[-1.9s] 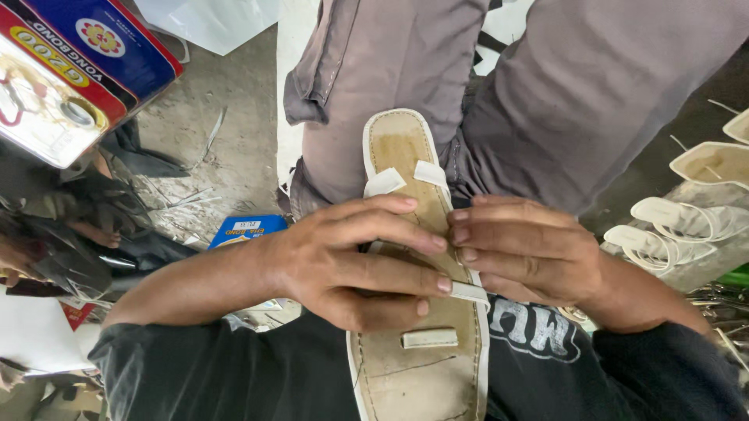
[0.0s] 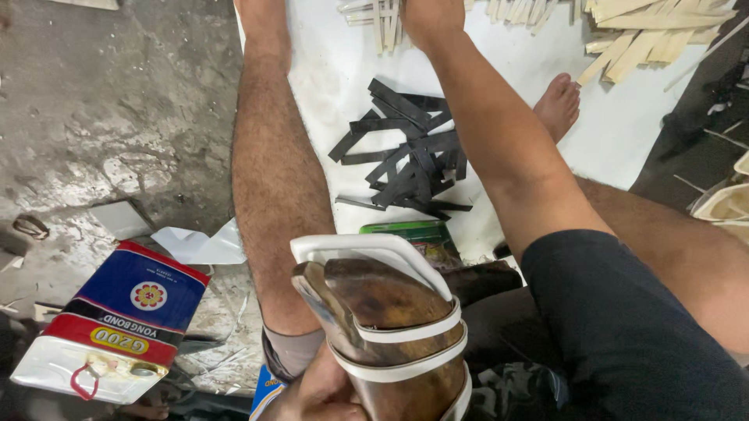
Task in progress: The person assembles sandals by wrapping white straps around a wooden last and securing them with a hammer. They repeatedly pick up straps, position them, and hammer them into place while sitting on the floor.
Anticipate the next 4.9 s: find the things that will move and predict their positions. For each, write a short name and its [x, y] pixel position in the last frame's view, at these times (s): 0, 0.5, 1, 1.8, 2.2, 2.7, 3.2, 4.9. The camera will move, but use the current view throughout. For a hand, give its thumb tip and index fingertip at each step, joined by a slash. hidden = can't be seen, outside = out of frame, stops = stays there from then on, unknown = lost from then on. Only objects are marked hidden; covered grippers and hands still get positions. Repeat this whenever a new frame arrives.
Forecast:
white strappy sandal with tan sole: [380, 304] [402, 316] [428, 331] outside [436, 420] outside outside outside
wooden shoe last: [392, 345] [411, 359] [430, 346] outside outside outside outside outside
thin white strap: hidden [380, 60] [390, 177] outside outside outside outside outside
left hand: outside/[395, 307] [364, 420]/[398, 304] outside/[417, 307] outside outside/[415, 392] outside outside outside

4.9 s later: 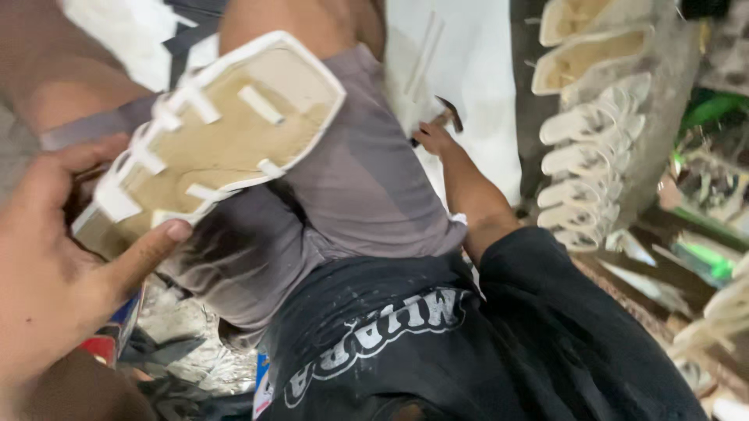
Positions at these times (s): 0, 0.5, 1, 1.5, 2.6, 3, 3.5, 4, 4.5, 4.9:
white strappy sandal with tan sole: [211, 140] [206, 164] [219, 175] [219, 182] [238, 188] [212, 189] [229, 179] [226, 172] [232, 176] [222, 172]
wooden shoe last: [94, 222] [149, 147] [156, 160] [144, 178] [157, 175] [143, 175] [169, 164] [157, 158] [156, 162] [147, 163]
thin white strap: [146, 158] [192, 132] [207, 144] [204, 154] [224, 160] [195, 157] [219, 149] [214, 141] [225, 144] [204, 130]
hammer with wooden handle: [442, 118] [459, 66] [380, 144] [282, 178] [337, 180] [346, 210] [363, 155] [469, 185] [339, 146] [322, 144]
left hand: [189, 224]/[120, 146] [119, 205]/[92, 189] [143, 197]/[113, 179] [150, 198]/[117, 178] [134, 201]/[113, 170] [136, 215]/[89, 186] [158, 201]/[104, 185] [157, 198]/[107, 184] [159, 195]/[105, 176] [149, 193]/[99, 176]
right hand: [408, 131]/[414, 127] [444, 93]/[455, 71] [369, 221]/[373, 208] [309, 239]/[314, 217] [350, 218]/[335, 189] [362, 242]/[339, 221] [362, 200]/[354, 205] [409, 247]/[391, 209] [336, 202]/[342, 200] [348, 206]/[344, 217]

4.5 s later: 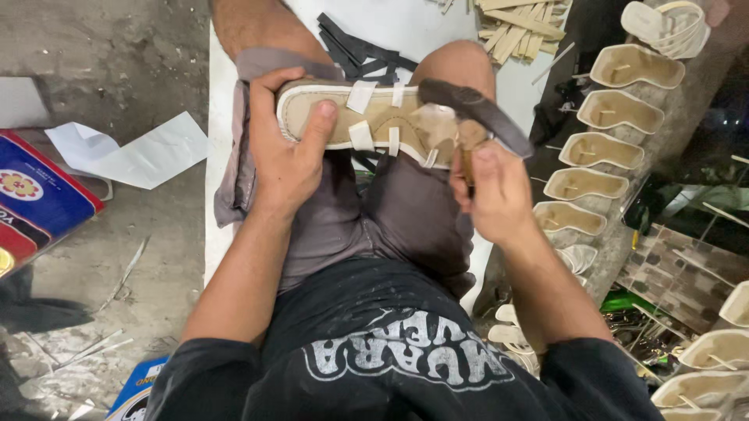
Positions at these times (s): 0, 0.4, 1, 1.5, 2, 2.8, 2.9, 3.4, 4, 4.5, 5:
white strappy sandal with tan sole: [384, 120] [383, 113] [388, 110] [378, 112] [386, 118] [377, 153] [410, 155] [377, 129] [391, 127] [397, 130] [390, 137]
wooden shoe last: [339, 83] [335, 80] [344, 73] [340, 76] [364, 104] [392, 136] [423, 142] [405, 122] [378, 91] [378, 90] [392, 104]
thin white strap: [398, 95] [395, 77] [401, 83] [389, 85] [387, 94] [370, 119] [406, 123] [369, 99] [400, 106] [399, 105] [381, 111]
hammer with wooden handle: [472, 134] [438, 137] [433, 169] [497, 213] [543, 167] [448, 235] stops
flat black strip: hidden hidden hidden hidden hidden [396, 175] [410, 176] [498, 183] [400, 154] [395, 129] [393, 139]
left hand: [325, 107]/[292, 75] [323, 101]/[290, 72] [328, 103]/[295, 76] [319, 100]/[287, 76] [313, 93]/[293, 68] [352, 109]/[364, 85] [386, 105]/[417, 110] [323, 76]/[313, 59] [306, 97]/[303, 74] [332, 112]/[304, 73] [332, 118]/[295, 72]
right hand: [489, 155]/[461, 171] [459, 181]/[445, 191] [448, 209]/[440, 211] [486, 222]/[465, 223] [537, 182]/[510, 187] [406, 181]/[406, 169] [402, 179]/[399, 169] [502, 206]/[499, 203] [453, 162]/[472, 161] [438, 151]/[453, 154] [437, 159]/[455, 154]

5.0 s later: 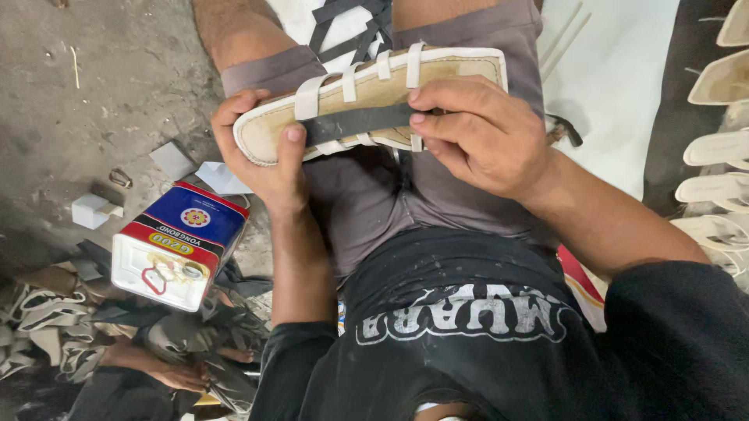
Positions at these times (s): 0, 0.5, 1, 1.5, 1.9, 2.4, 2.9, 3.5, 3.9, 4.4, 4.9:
white strappy sandal with tan sole: [372, 105] [345, 115] [374, 103] [340, 128] [336, 140] [338, 124] [374, 96] [332, 171] [328, 83] [303, 108] [280, 109]
wooden shoe last: [357, 68] [330, 68] [343, 64] hidden hidden hidden hidden [348, 179] [363, 100] [353, 143] [436, 262]
thin white strap: [349, 83] [310, 93] [361, 71] [334, 95] [329, 109] [334, 89] [366, 61] [402, 198] [357, 82] [331, 116] [295, 125]
hammer with wooden handle: [559, 131] [559, 131] [587, 97] [658, 144] [610, 179] [502, 101] [604, 112] [562, 107] hidden hidden hidden
flat black strip: [357, 122] [328, 128] [371, 110] [343, 128] [336, 140] [335, 124] [378, 100] hidden hidden hidden hidden
left hand: [295, 128]/[245, 100] [280, 142]/[225, 108] [279, 118]/[247, 92] [269, 127]/[239, 110] [267, 131]/[240, 112] [268, 122]/[242, 110] [319, 97]/[246, 78] [386, 238]/[363, 69] [259, 109]/[372, 26] [238, 136]/[326, 47] [158, 130]/[288, 27]
right hand: [410, 125]/[417, 118] [587, 36]/[592, 41] [523, 109]/[552, 85] [545, 203]/[556, 145] [460, 227]/[439, 204] [509, 163]/[494, 134] [596, 158]/[607, 108] [551, 91]/[558, 69] [441, 209]/[466, 116] [414, 224]/[419, 151] [515, 295]/[485, 245]

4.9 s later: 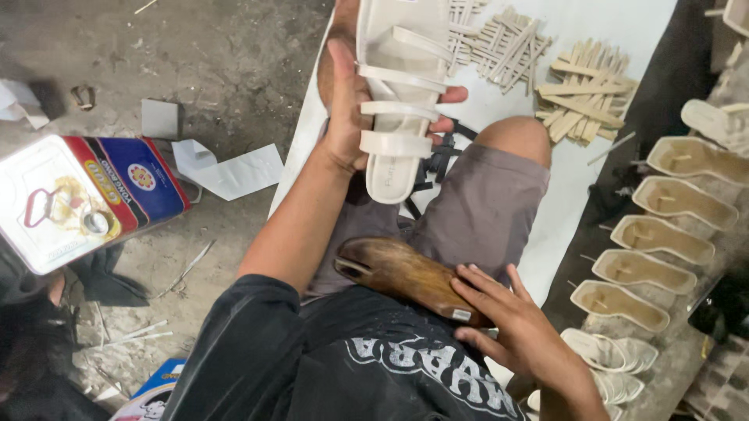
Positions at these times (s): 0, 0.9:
wooden shoe last: [410, 278] [440, 260]
left hand: [324, 48]/[438, 59] [429, 232]/[415, 215]

